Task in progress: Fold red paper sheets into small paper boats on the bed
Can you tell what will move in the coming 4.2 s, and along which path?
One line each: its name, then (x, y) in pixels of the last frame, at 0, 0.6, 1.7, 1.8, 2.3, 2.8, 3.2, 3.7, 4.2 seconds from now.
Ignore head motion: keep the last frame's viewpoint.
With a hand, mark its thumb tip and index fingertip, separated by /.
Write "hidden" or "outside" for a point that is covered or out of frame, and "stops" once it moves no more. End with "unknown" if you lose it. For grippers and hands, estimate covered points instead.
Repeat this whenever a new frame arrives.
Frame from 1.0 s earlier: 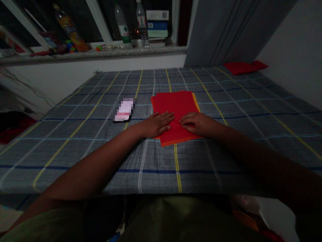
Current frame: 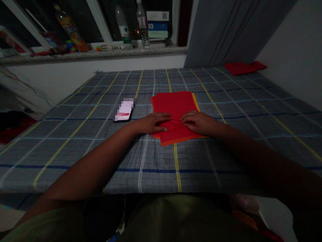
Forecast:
left hand: (166, 130)/(172, 120) (167, 130)/(169, 124) (167, 128)/(170, 124) (167, 132)/(169, 124) (169, 126)/(170, 122) (171, 126)/(174, 122) (173, 130)/(179, 124) (176, 132)/(179, 129) (172, 133)/(176, 132)
right hand: (185, 124)/(179, 126) (183, 125)/(180, 126) (183, 125)/(180, 126) (184, 125)/(180, 126) (187, 127)/(181, 127) (186, 117)/(182, 117) (182, 124)/(182, 122) (181, 125)/(181, 122) (182, 131)/(178, 121)

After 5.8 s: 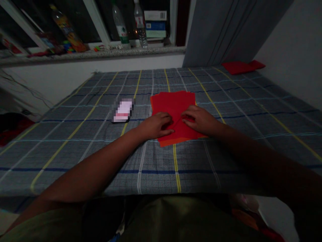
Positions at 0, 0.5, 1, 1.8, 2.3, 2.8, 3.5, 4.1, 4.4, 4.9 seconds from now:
left hand: (173, 132)/(172, 125) (165, 127)/(172, 121) (170, 123)/(172, 119) (174, 123)/(172, 121) (175, 124)/(173, 124) (175, 126)/(175, 124) (171, 123)/(172, 122) (172, 123)/(172, 122) (172, 124)/(173, 121) (167, 125)/(168, 125)
right hand: (183, 121)/(178, 119) (183, 123)/(177, 120) (178, 126)/(173, 121) (182, 120)/(179, 119) (182, 119)/(179, 121) (182, 121)/(176, 118) (180, 126)/(175, 125) (179, 124)/(175, 124) (178, 123)/(174, 124) (178, 126)/(176, 127)

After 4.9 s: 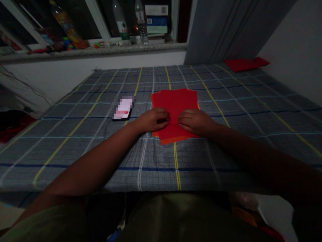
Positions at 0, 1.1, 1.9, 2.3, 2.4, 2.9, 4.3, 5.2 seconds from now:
left hand: (168, 122)/(169, 123) (162, 124)/(165, 123) (162, 124)/(166, 126) (162, 124)/(166, 125) (162, 124)/(166, 126) (165, 124)/(166, 122) (172, 126)/(171, 120) (171, 127)/(175, 115)
right hand: (179, 124)/(176, 125) (180, 124)/(178, 125) (187, 125)/(177, 127) (189, 124)/(180, 128) (190, 122)/(181, 125) (184, 117)/(182, 116) unknown

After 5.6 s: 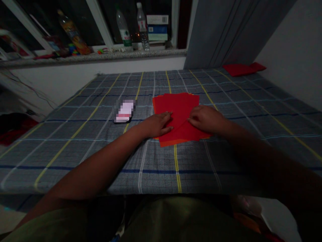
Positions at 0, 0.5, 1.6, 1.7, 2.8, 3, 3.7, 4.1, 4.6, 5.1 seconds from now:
folded red paper sheet: (178, 124) (177, 124) (173, 124) (173, 125) (175, 127) (175, 127) (175, 121) (175, 119) (174, 119) (176, 117)
left hand: (172, 129)/(173, 117) (174, 130)/(172, 115) (157, 121)/(170, 119) (156, 121)/(169, 119) (171, 133)/(172, 129) (171, 128)/(172, 128) (167, 121)/(165, 123) (166, 119)/(165, 120) (164, 123)/(162, 125) (165, 118)/(161, 117)

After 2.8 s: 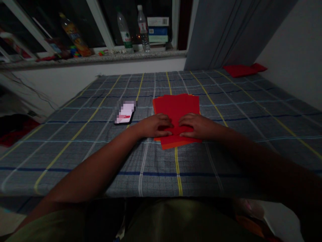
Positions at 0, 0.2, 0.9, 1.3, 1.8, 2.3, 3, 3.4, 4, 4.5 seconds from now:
folded red paper sheet: (176, 128) (176, 128) (175, 122) (175, 120) (175, 120) (176, 118) (176, 117) (175, 115) (176, 117) (177, 119)
left hand: (171, 134)/(173, 130) (172, 129)/(172, 129) (168, 122)/(165, 124) (167, 120)/(166, 121) (165, 124)/(162, 126) (166, 119)/(162, 118) (164, 117)/(161, 117) (165, 117)/(160, 117) (166, 117)/(160, 118) (165, 119)/(166, 115)
right hand: (180, 135)/(178, 128) (181, 129)/(178, 129) (184, 121)/(181, 122) (184, 119)/(182, 121) (184, 121)/(184, 122) (189, 118)/(186, 117) (186, 115)/(189, 115) (185, 116)/(189, 116) (185, 113)/(192, 114) (185, 114)/(189, 111)

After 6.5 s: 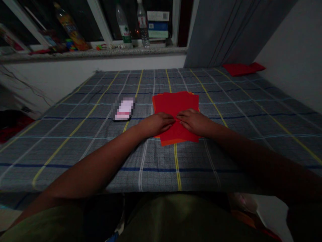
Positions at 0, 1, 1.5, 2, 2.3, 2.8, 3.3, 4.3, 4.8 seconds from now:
left hand: (171, 126)/(176, 123) (168, 126)/(171, 122) (169, 126)/(172, 119) (163, 126)/(162, 120) (163, 119)/(162, 117) (169, 125)/(173, 119) (169, 125)/(173, 119) (169, 123)/(175, 119) (172, 124)/(179, 117)
right hand: (180, 123)/(175, 119) (180, 129)/(176, 120) (181, 127)/(176, 117) (180, 126)/(176, 116) (180, 125)/(175, 116) (178, 125)/(175, 118) (187, 123)/(187, 121) (192, 112)/(190, 113) (185, 116)/(183, 116)

